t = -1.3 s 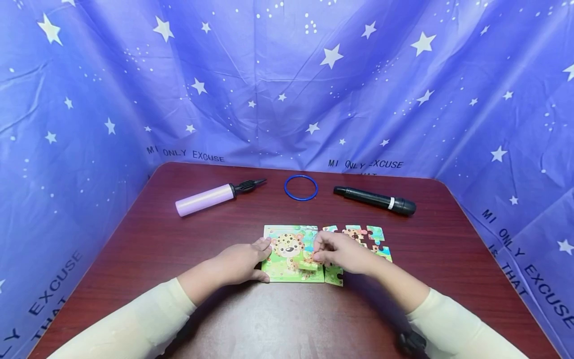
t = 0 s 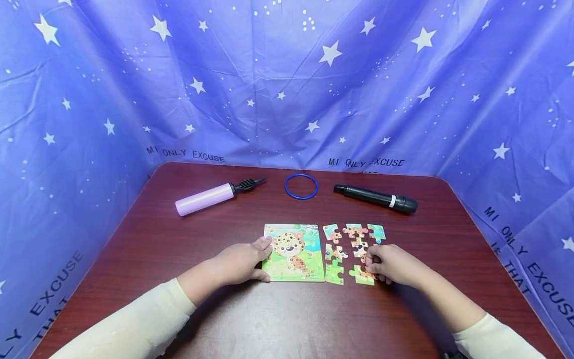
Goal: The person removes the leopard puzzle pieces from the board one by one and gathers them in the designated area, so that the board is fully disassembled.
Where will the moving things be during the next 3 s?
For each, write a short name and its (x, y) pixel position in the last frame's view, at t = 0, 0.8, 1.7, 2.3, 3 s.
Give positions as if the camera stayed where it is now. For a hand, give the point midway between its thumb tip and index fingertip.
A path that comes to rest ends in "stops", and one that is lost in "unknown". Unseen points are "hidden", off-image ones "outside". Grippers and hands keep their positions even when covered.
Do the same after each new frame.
green corner puzzle piece: (314, 271) (314, 271) (313, 267) (358, 262) (392, 276)
right hand: (373, 270) (318, 264) (323, 263) (368, 259) (401, 273)

